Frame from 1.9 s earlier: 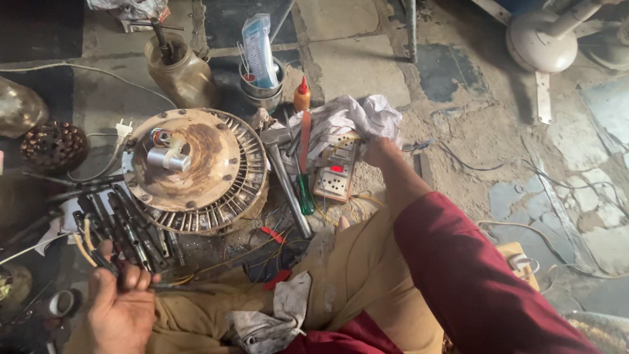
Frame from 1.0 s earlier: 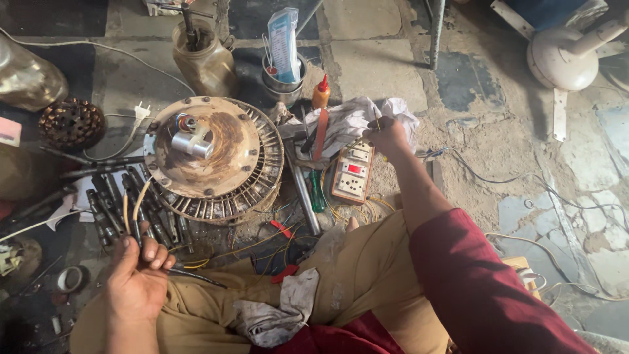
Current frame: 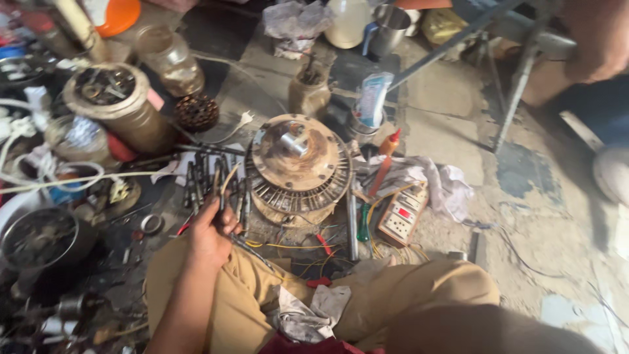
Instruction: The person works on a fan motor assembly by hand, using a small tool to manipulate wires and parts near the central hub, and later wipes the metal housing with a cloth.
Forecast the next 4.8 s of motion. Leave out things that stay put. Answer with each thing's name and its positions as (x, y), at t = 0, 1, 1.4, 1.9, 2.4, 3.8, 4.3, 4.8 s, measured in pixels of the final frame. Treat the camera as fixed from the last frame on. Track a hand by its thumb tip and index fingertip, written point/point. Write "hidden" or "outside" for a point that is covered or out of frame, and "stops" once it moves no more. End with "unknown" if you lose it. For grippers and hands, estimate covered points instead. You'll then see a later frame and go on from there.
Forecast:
round metal fan motor with capacitor: (295, 153) (295, 153) (295, 153) (295, 153) (295, 153) (295, 153) (295, 153) (285, 162)
test probe with black lead: (218, 185) (255, 205) (263, 200) (257, 198) (242, 190) (217, 175) (213, 171) (217, 179)
test probe with black lead: (228, 180) (271, 203) (300, 196) (306, 198) (301, 198) (228, 175) (225, 170) (231, 178)
small yellow tester screwdriver: hidden hidden (308, 254) (322, 251) (296, 248) (307, 145) (306, 139) (301, 143)
left hand: (214, 200)/(226, 197) (258, 217)/(262, 217) (263, 215)/(264, 209) (255, 209)/(257, 202) (242, 197)/(250, 201) (217, 181)/(221, 189) (214, 179)/(219, 184) (219, 185)/(225, 189)
right hand: (404, 246)/(394, 230) (275, 221)/(272, 215) (304, 208)/(302, 210) (313, 209)/(309, 208) (282, 211)/(283, 198) (311, 148)/(321, 152) (309, 140)/(319, 147) (306, 139)/(315, 155)

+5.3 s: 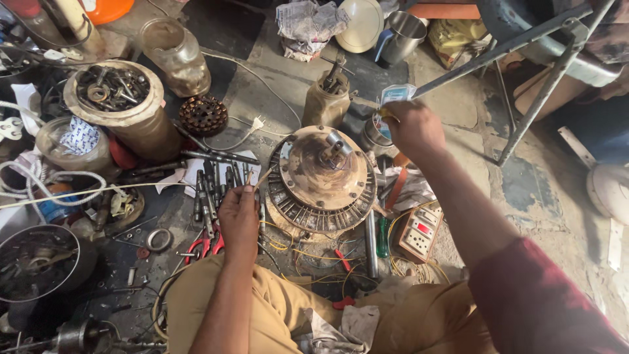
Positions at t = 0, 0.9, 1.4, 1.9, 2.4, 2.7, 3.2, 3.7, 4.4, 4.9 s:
round metal fan motor with capacitor: (323, 167) (323, 167) (322, 165) (333, 171) (373, 170) (380, 175) (377, 176) (374, 178) (369, 182) (367, 184)
test probe with black lead: (248, 181) (244, 184) (261, 194) (312, 190) (339, 166) (355, 167) (362, 172) (358, 171) (359, 177) (355, 180)
test probe with black lead: (262, 178) (265, 182) (271, 192) (322, 191) (354, 169) (367, 172) (370, 173) (366, 172) (365, 178) (362, 181)
small yellow tester screwdriver: (381, 112) (347, 159) (342, 154) (351, 163) (396, 153) (402, 154) (396, 159) (394, 162) (387, 164) (383, 169)
left hand: (248, 188)/(254, 193) (254, 188)/(258, 192) (271, 199)/(269, 197) (309, 199)/(302, 198) (338, 175)/(329, 175) (354, 175)/(344, 173) (364, 181)/(360, 173) (361, 179)/(355, 175) (360, 185)/(355, 182) (357, 187)/(351, 185)
right hand: (381, 121)/(378, 114) (359, 160)/(349, 175) (353, 156)/(345, 177) (363, 158)/(353, 181) (410, 145)/(403, 169) (421, 144)/(412, 169) (413, 149)/(405, 176) (409, 153)/(401, 180) (402, 156)/(398, 180) (396, 160)/(393, 184)

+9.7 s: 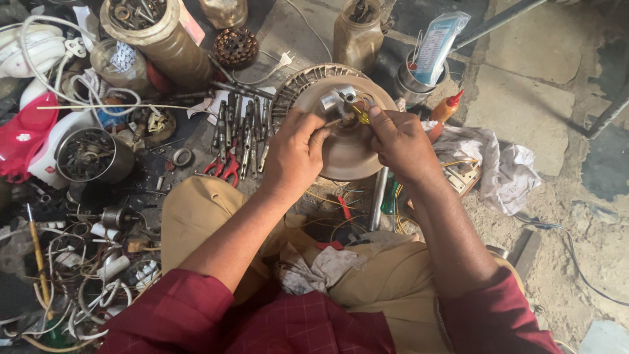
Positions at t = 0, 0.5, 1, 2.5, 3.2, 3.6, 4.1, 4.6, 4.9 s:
round metal fan motor with capacitor: (345, 128) (345, 127) (344, 127) (344, 130) (343, 131) (344, 131) (336, 126) (319, 125) (304, 125)
test probe with black lead: (328, 122) (327, 123) (326, 123) (329, 124) (328, 124) (328, 124) (227, 126) (247, 111) (242, 101)
test probe with black lead: (333, 123) (333, 124) (332, 124) (334, 125) (333, 125) (333, 125) (239, 128) (259, 110) (251, 100)
small yellow tester screwdriver: (361, 116) (360, 116) (360, 116) (361, 117) (360, 117) (361, 118) (357, 112) (341, 114) (330, 117)
left hand: (326, 130)/(320, 126) (325, 129)/(318, 127) (325, 129)/(319, 128) (325, 129)/(318, 129) (325, 130)/(317, 128) (324, 130)/(317, 128) (235, 134)/(245, 137) (257, 118)/(263, 121) (250, 110)/(254, 112)
right hand: (374, 107)/(369, 136) (374, 107)/(368, 137) (374, 109)/(369, 139) (375, 109)/(369, 139) (373, 109)/(368, 139) (373, 109)/(369, 137) (370, 106)/(365, 133) (350, 106)/(347, 133) (336, 108)/(333, 134)

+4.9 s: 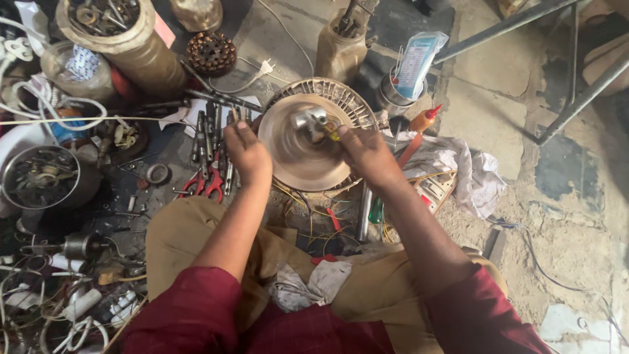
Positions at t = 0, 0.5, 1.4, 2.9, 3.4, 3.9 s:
round metal fan motor with capacitor: (308, 142) (307, 140) (315, 130) (322, 127) stops
test probe with black lead: (235, 116) (244, 107) (234, 129) (278, 183) (263, 179) (267, 174)
test probe with black lead: (244, 114) (252, 107) (244, 130) (292, 182) (350, 140) (343, 137)
small yellow tester screwdriver: (332, 133) (339, 128) (401, 184) (359, 236) stops
left hand: (244, 125)/(246, 126) (248, 114)/(248, 118) (240, 139)/(250, 135) (283, 199)/(292, 196) (257, 190)/(255, 180) (262, 183)/(261, 174)
right hand: (342, 125)/(338, 150) (341, 127)/(329, 151) (404, 217)/(416, 208) (293, 236)/(297, 214) (361, 167)/(362, 152) (354, 163)/(353, 148)

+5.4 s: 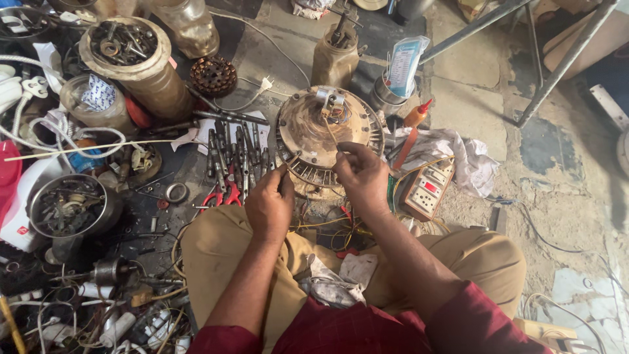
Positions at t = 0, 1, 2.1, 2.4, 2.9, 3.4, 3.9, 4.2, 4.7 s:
test probe with black lead: (291, 162) (274, 168) (254, 164) (254, 161) hidden hidden hidden hidden hidden
test probe with black lead: (333, 138) (335, 152) (266, 166) (262, 166) hidden hidden hidden hidden hidden
small stained white rag: (339, 280) (339, 280) (339, 280) (339, 280) (339, 280) (339, 280) (339, 280) (339, 280) (347, 252)
thin yellow wire: (425, 164) (425, 164) (441, 158) (446, 150) (434, 162) stops
left hand: (286, 175)/(284, 165) (275, 173)/(277, 176) (259, 172)/(265, 171) (256, 172)/(263, 168) (269, 169)/(246, 153) (294, 134)/(279, 122) (292, 136)/(283, 125) (296, 134)/(289, 125) (295, 124)/(281, 114)
right hand: (339, 156)/(340, 148) (334, 164)/(335, 153) (449, 167)/(461, 152) (452, 156)/(460, 147) (456, 155)/(469, 140) (378, 209)/(384, 194) (370, 209)/(386, 191) (344, 225)/(346, 214) (370, 226)/(366, 215)

